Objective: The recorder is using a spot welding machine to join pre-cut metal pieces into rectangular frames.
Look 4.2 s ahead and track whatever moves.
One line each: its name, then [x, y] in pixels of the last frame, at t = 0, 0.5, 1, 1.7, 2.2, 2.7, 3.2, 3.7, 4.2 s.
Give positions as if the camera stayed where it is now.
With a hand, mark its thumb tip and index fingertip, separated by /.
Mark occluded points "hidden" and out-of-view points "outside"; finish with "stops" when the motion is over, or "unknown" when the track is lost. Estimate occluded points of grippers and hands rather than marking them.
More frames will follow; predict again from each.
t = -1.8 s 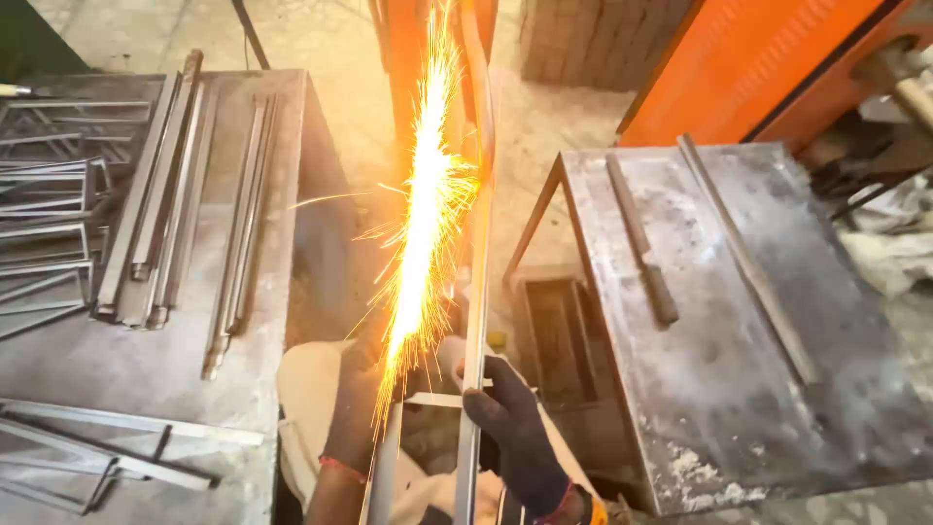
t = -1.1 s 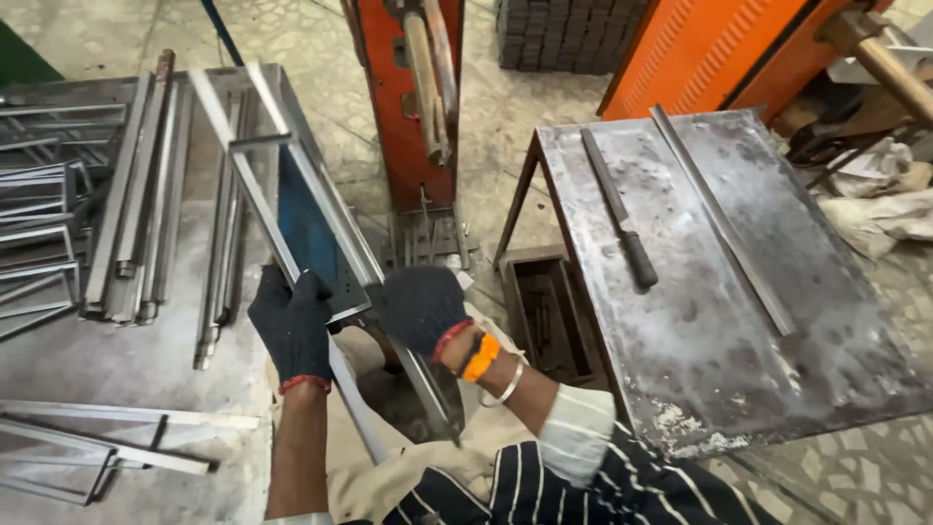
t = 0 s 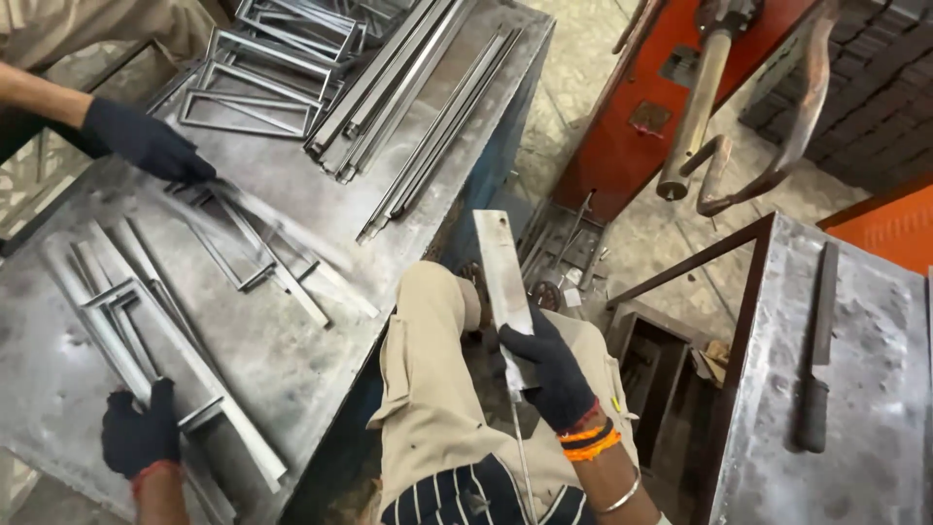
flat metal guide plate with rod: [504, 292] [530, 276] [550, 288] [530, 296] [549, 215] [510, 215] [403, 271] [474, 266] [501, 250]
ladder-shaped metal frame: [160, 357] [154, 336] stops
rectangular metal frame with long rail: [255, 233] [255, 233] [255, 233] [255, 233] [255, 233] [255, 233] [255, 233] [269, 242] [286, 122]
long metal channel strip: hidden hidden [446, 126] [450, 231] [522, 138] [488, 213] [401, 288] [463, 279] [490, 267]
left hand: [172, 381]/[129, 391] [329, 270]/[318, 258] [401, 206]/[388, 204] [457, 251]/[462, 260] [510, 283]/[520, 290] [479, 229]/[492, 229] [377, 237]/[404, 251] [309, 248]/[313, 252] [311, 87]/[311, 47]
right hand: [506, 332]/[495, 313] [526, 318]/[525, 285] [543, 318]/[543, 298] [527, 317]/[523, 299] [540, 247]/[563, 238] [510, 257]/[530, 240] [448, 314]/[415, 341] [502, 302]/[470, 326] [530, 317]/[500, 343]

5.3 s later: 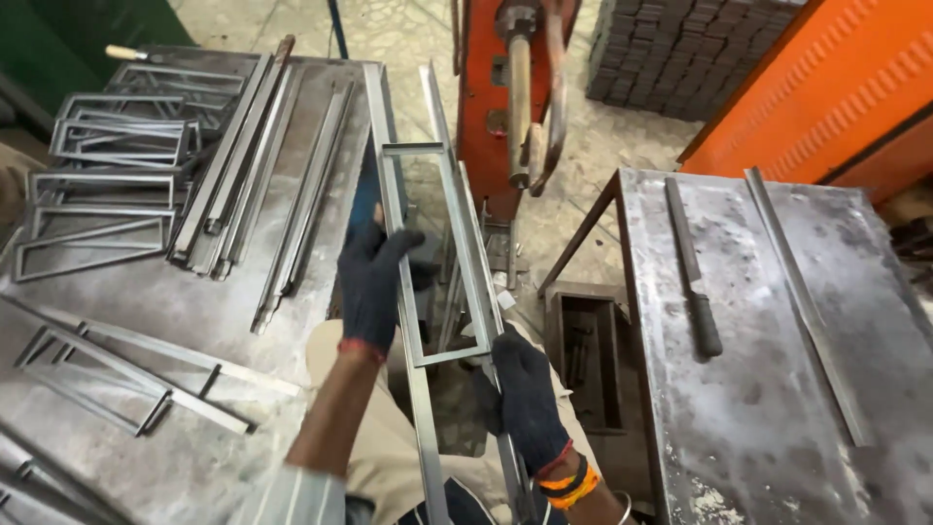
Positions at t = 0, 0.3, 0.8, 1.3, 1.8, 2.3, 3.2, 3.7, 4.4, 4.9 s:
flat metal guide plate with rod: [481, 255] [542, 271] [566, 268] [559, 270] hidden hidden hidden hidden hidden hidden
rectangular metal frame with long rail: [433, 255] [498, 261] [525, 239] [519, 240] [527, 192] [521, 123] [523, 112] [524, 137] [505, 268] [490, 294]
long metal channel strip: [475, 292] [532, 300] [557, 288] [553, 283] [560, 243] [553, 177] [553, 156] [556, 184] [542, 307] [524, 328]
left hand: [407, 240]/[410, 224] [468, 285]/[445, 226] [496, 264]/[491, 215] [496, 268]/[483, 211] [510, 239]/[520, 229] [501, 168]/[504, 151] [505, 153]/[510, 133] [505, 182]/[510, 160] [479, 327]/[487, 297] [459, 351]/[472, 332]
right hand: [502, 339]/[487, 363] [548, 367]/[517, 391] [566, 347]/[544, 380] [561, 356]/[541, 354] [566, 282]/[555, 261] [562, 207]/[541, 218] [567, 185]/[551, 202] [574, 217]/[554, 252] [550, 384]/[544, 355] [516, 422]/[514, 388]

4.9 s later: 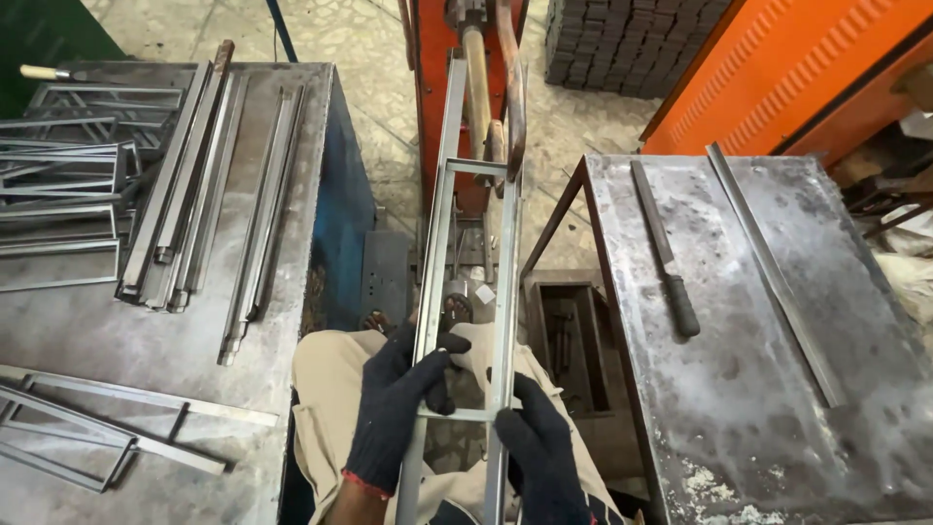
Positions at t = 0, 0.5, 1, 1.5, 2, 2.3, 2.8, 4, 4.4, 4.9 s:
flat metal guide plate with rod: hidden hidden [395, 378] [297, 416] [311, 350] [350, 293] [404, 309] [395, 295] [391, 222] [352, 274]
rectangular metal frame with long rail: [466, 289] [461, 265] [295, 304] [88, 501] outside outside stops
long metal channel strip: [503, 321] [497, 299] [352, 328] [125, 486] outside hidden hidden hidden hidden hidden
long metal channel strip: hidden hidden hidden hidden hidden hidden [258, 195] [352, 238] [378, 222] [335, 284]
left hand: [439, 353]/[450, 331] [436, 338]/[447, 313] [309, 361]/[300, 341] outside outside [237, 378]/[229, 379] [251, 286]/[236, 289] [365, 284]/[376, 280] [416, 336]/[418, 325] [332, 274]/[342, 260]
right hand: [503, 417]/[499, 382] [500, 390]/[494, 362] [370, 368]/[383, 368] [315, 435]/[338, 462] [334, 379]/[324, 389] [359, 338]/[347, 309] [410, 344]/[408, 322] [397, 327]/[397, 308] [393, 263]/[409, 243] [370, 312]/[382, 291]

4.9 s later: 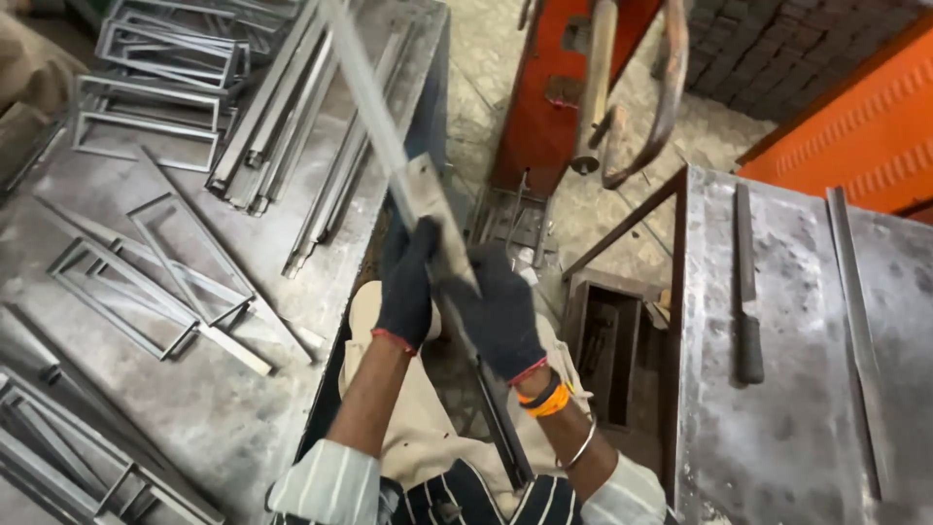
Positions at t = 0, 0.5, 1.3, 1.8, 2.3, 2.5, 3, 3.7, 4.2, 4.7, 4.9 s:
flat metal guide plate with rod: [442, 236] [353, 274] [464, 241] [456, 238] [514, 242] [560, 246] [631, 236] [632, 205] hidden hidden hidden
rectangular metal frame with long rail: [189, 260] [189, 260] [219, 227] [378, 199] [469, 240] [516, 243] [597, 210] [614, 154] [634, 120] [630, 99] [610, 184]
long metal channel strip: [420, 241] [344, 293] [454, 258] [452, 256] [516, 281] [557, 279] [634, 270] [646, 220] [656, 182] [651, 160] [633, 241]
left hand: [418, 230]/[429, 218] [316, 243]/[346, 249] [237, 221]/[240, 224] [335, 133]/[322, 93] [432, 168]/[425, 131] [476, 215]/[478, 190] [548, 230]/[543, 180] [556, 203]/[569, 198] [577, 153]/[580, 134] [583, 130]/[585, 129] [554, 224]/[557, 202]
right hand: [450, 278]/[466, 261] [402, 320]/[371, 357] [512, 327]/[474, 361] [484, 319]/[459, 334] [538, 328]/[507, 331] [571, 354]/[533, 351] [628, 316]/[578, 355] [625, 268]/[585, 300] [644, 217]/[616, 226] [650, 200]/[635, 207] [618, 309]/[599, 301]

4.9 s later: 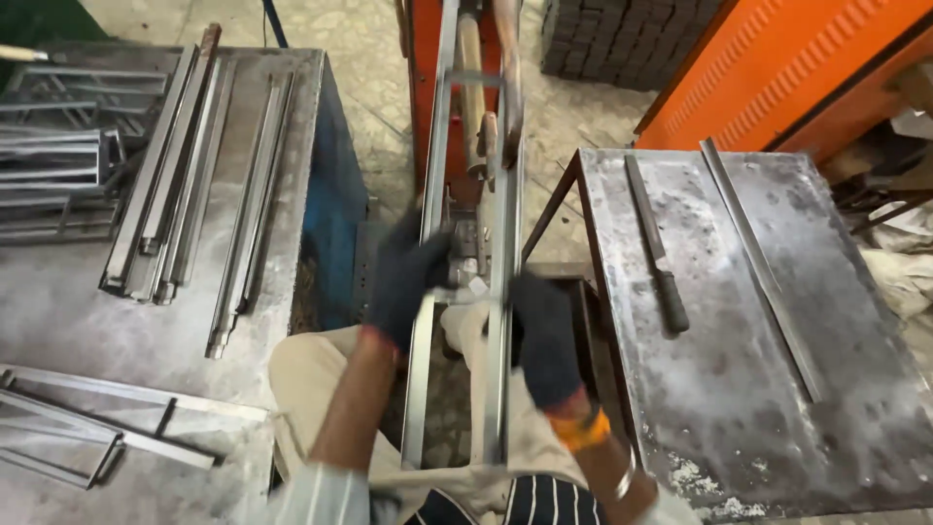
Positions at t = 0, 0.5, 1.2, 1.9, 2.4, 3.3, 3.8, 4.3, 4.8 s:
flat metal guide plate with rod: hidden hidden [400, 362] [326, 339] [390, 295] [392, 320] [378, 286] [372, 217] [300, 316]
rectangular metal frame with long rail: [468, 187] [450, 289] [281, 242] outside outside hidden hidden hidden hidden
long metal channel strip: [503, 233] [488, 321] [323, 255] outside outside hidden hidden hidden hidden
long metal channel strip: hidden hidden hidden hidden [233, 196] [273, 294] [327, 227] [360, 216] [310, 337]
left hand: [442, 235]/[443, 213] [419, 340]/[417, 306] [295, 275]/[288, 259] outside [241, 303]/[229, 302] [281, 327]/[303, 325] [352, 292]/[363, 288] [378, 325]/[400, 333] [262, 287]/[292, 284]
right hand: [522, 297]/[506, 294] [480, 402]/[469, 384] [380, 339]/[414, 345] [343, 368]/[332, 374] [391, 327]/[389, 315] [397, 348]/[391, 327] [392, 319]/[403, 308] [377, 254]/[389, 240] [351, 354]/[342, 346]

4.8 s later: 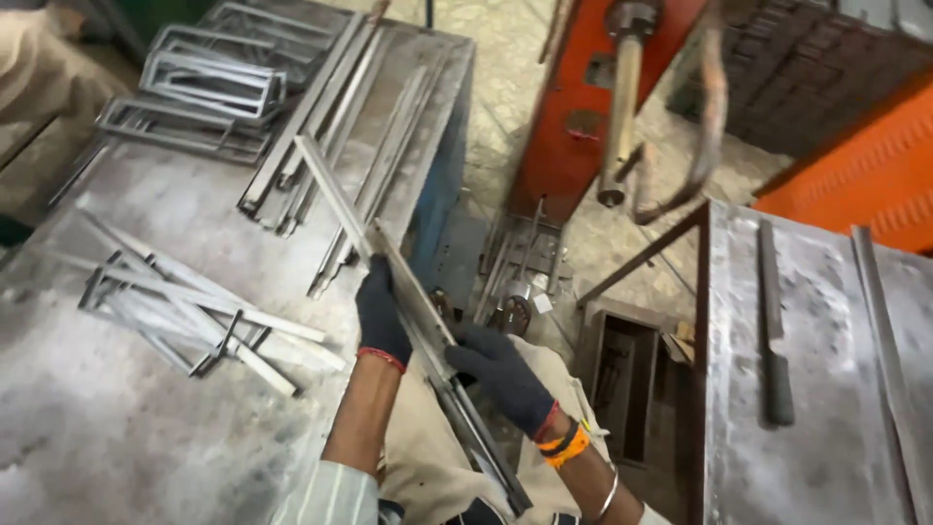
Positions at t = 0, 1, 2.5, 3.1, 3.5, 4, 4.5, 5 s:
flat metal guide plate with rod: [414, 299] [425, 288] [608, 317] [672, 290] [651, 308] hidden hidden hidden
rectangular metal frame with long rail: [163, 314] [137, 302] [591, 312] [691, 271] [668, 277] [714, 218] [708, 126] [680, 222]
long metal channel strip: [411, 321] [421, 308] [591, 338] [652, 318] [636, 327] [667, 268] [666, 189] [646, 271]
left hand: [378, 260]/[401, 264] [213, 270]/[212, 254] [526, 322]/[510, 268] [579, 275]/[575, 220] [576, 290]/[568, 237] [602, 239]/[613, 224] [611, 155]/[619, 140] [593, 243]/[599, 233]
right hand: [452, 350]/[443, 339] [490, 388]/[457, 415] [605, 413]/[574, 446] [654, 365]/[622, 401] [636, 386]/[608, 413] [666, 322]/[633, 336] [670, 226]/[650, 238] [644, 340]/[627, 337]

